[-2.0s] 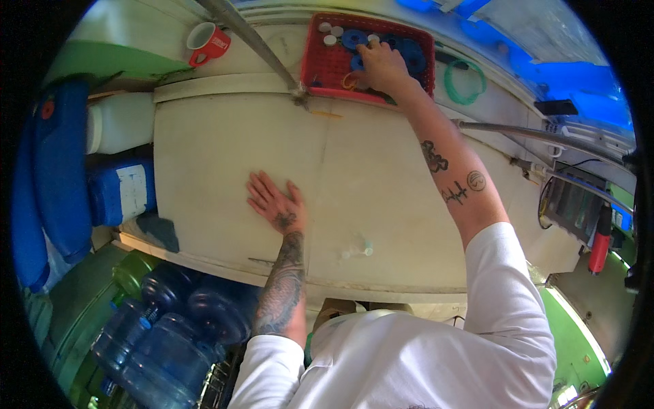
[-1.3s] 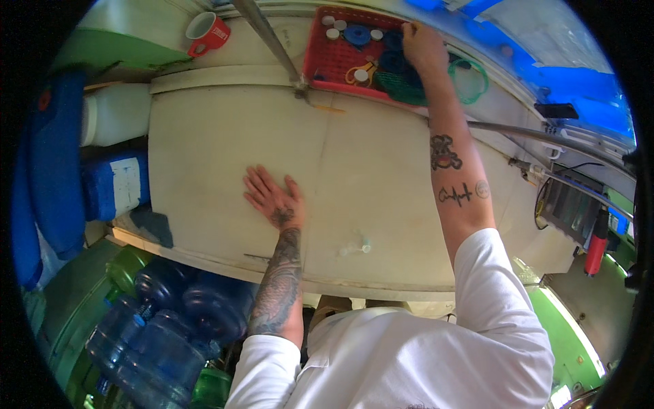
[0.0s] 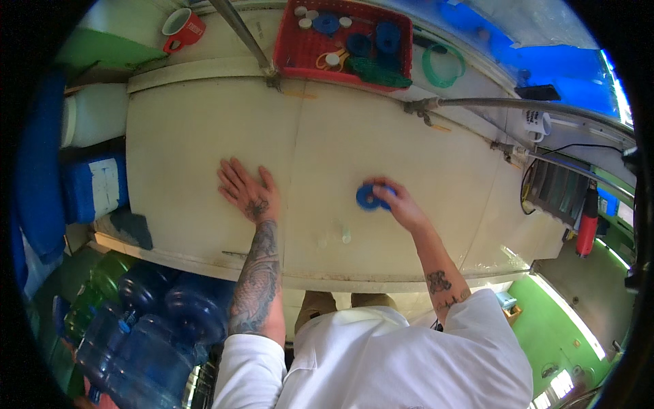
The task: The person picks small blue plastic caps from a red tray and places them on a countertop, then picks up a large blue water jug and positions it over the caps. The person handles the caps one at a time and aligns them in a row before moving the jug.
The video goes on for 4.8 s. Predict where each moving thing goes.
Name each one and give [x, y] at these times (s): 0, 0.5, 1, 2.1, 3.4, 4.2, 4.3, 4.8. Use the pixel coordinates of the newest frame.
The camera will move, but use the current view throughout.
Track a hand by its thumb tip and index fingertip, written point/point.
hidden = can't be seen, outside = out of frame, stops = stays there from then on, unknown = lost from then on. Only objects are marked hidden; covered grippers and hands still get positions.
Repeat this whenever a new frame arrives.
bright blue plastic cap: [386, 196] [381, 211] [378, 211] [383, 176] [383, 176] [398, 193] [384, 194] [347, 233]
dark blue plastic cap: [369, 197] [362, 208] [361, 193] hidden [376, 242] stops
right hand: [374, 189]/[366, 182] [376, 220]/[373, 210] [367, 212]/[368, 207] [372, 75]/[375, 65] [386, 229]/[398, 204] [420, 189]/[376, 188] [399, 196]/[369, 188] [396, 69]/[395, 61]

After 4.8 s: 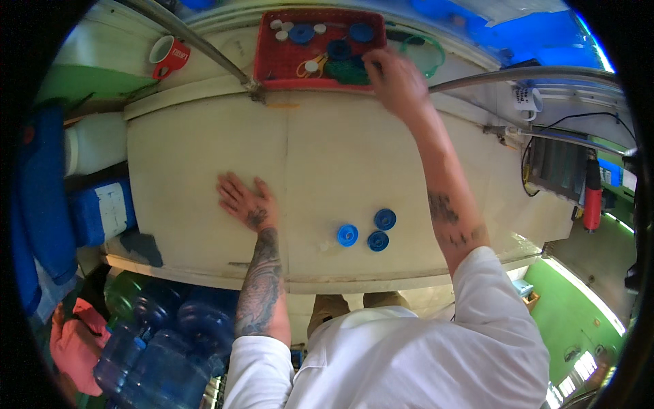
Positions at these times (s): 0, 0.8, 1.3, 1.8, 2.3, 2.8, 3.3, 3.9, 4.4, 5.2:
dark blue plastic cap: [385, 219] [385, 219] [385, 219] [385, 219] [385, 219] [385, 219] [385, 219] [385, 219] [399, 240] [404, 242]
dark blue plastic cap: hidden [400, 122] [366, 193] stops
right hand: [372, 67]/[370, 59] [420, 103]/[366, 98] [370, 198]/[375, 176] [389, 190]/[393, 174] [420, 169]/[431, 151] [419, 170]/[431, 151] [420, 169]/[432, 150] [415, 160]/[428, 139] [392, 241]/[391, 222] [441, 259]/[448, 243]

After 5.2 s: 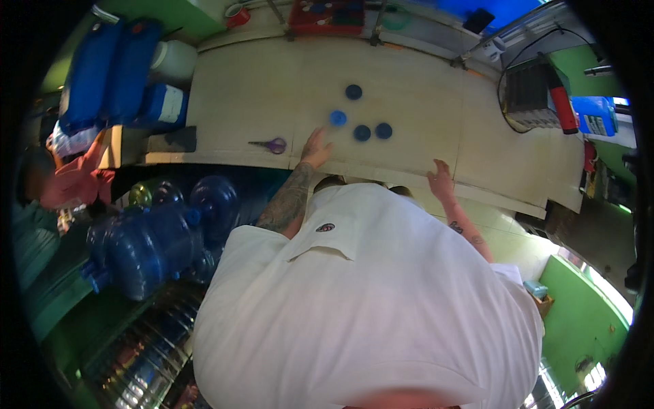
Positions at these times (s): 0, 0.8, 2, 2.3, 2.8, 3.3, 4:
bright blue plastic cap: [338, 119] [344, 121] [326, 125] [331, 124] [342, 128] [356, 126] [361, 129]
left hand: [332, 145]/[323, 128] [344, 135]/[346, 123] [332, 136]/[329, 125] [335, 133]/[331, 122] [353, 142]/[355, 137] [351, 117]/[368, 124] [363, 124]/[373, 130]
right hand: [430, 174]/[435, 160] [403, 195]/[411, 183] [355, 157]/[358, 147] [360, 162]/[362, 151] [361, 143]/[359, 132] [381, 137]/[383, 132] [372, 146]/[369, 139]

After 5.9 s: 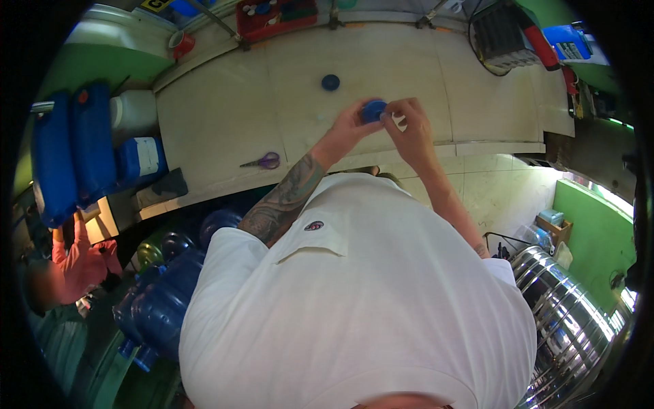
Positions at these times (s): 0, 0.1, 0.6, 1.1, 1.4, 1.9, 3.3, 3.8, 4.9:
bright blue plastic cap: [373, 111] [374, 117] [370, 155] [356, 145] [349, 145] stops
dark blue plastic cap: [352, 121] [352, 121] [352, 121] [352, 121] [352, 121] [352, 121] [353, 113] [351, 107] [351, 99]
left hand: [381, 122]/[383, 104] [380, 130]/[379, 104] [367, 152]/[373, 142] [356, 153]/[356, 137] [352, 157]/[348, 140] [343, 149]/[336, 134] [357, 121]/[359, 114] [350, 102]/[359, 105] [351, 98]/[361, 95]
right hand: [386, 117]/[389, 107] [386, 118]/[388, 111] [381, 156]/[382, 151] [358, 144]/[360, 142] [353, 148]/[355, 141] [356, 146]/[356, 142] [367, 121]/[365, 114] [362, 124]/[359, 117] [356, 105]/[362, 93]

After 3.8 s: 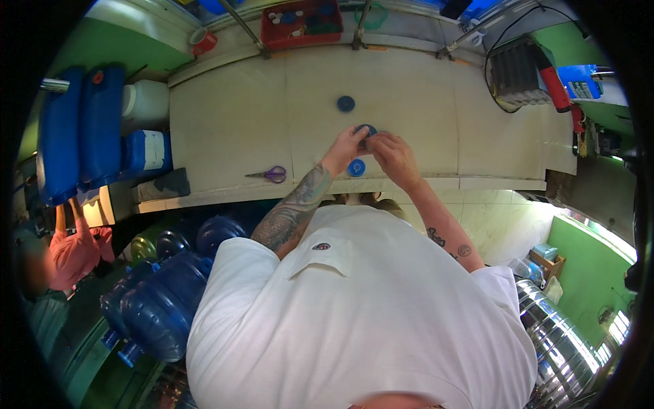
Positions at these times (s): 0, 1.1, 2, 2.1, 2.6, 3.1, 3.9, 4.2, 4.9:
dark blue plastic cap: [365, 134] [368, 128] [365, 157] [348, 148] [333, 146] stops
dark blue plastic cap: [345, 103] [345, 103] [345, 103] [345, 103] [345, 103] [345, 103] [365, 147] [361, 141] [370, 144]
left hand: [364, 127]/[372, 131] [366, 125]/[376, 122] [363, 154]/[366, 152] [356, 148]/[353, 142] [324, 166]/[320, 157] [354, 129]/[351, 115] [364, 138]/[370, 136] [365, 136]/[369, 138] [374, 136]/[380, 137]
right hand: [373, 151]/[371, 144] [371, 132]/[377, 120] [366, 161]/[369, 155] [368, 157]/[376, 148] [366, 170]/[367, 158] [382, 155]/[383, 150] [375, 148]/[376, 142] [371, 152]/[372, 144] [380, 163]/[380, 154]

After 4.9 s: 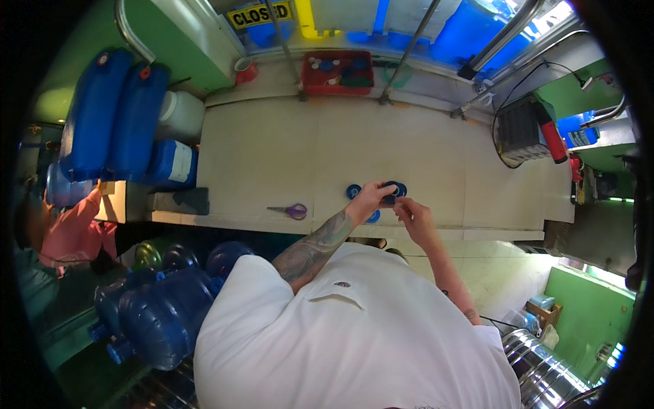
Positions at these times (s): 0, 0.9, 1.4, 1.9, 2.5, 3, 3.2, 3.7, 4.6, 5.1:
dark blue plastic cap: [389, 192] [410, 184] [406, 184] [402, 180] [391, 175] [387, 179] [391, 199] [386, 206] stops
left hand: [393, 186]/[398, 187] [408, 180]/[417, 181] [406, 179]/[415, 180] [404, 177]/[405, 175] [391, 170]/[394, 169] [388, 184]/[391, 172] [388, 209]/[393, 191] [382, 214]/[387, 198] stops
right hand: [397, 210]/[398, 202] [412, 189]/[423, 178] [414, 189]/[412, 182] [408, 183]/[406, 176] [398, 172]/[397, 167] [396, 181]/[398, 177] [393, 203]/[396, 202] [388, 208]/[392, 206] [385, 211]/[387, 204] [389, 206]/[389, 204]

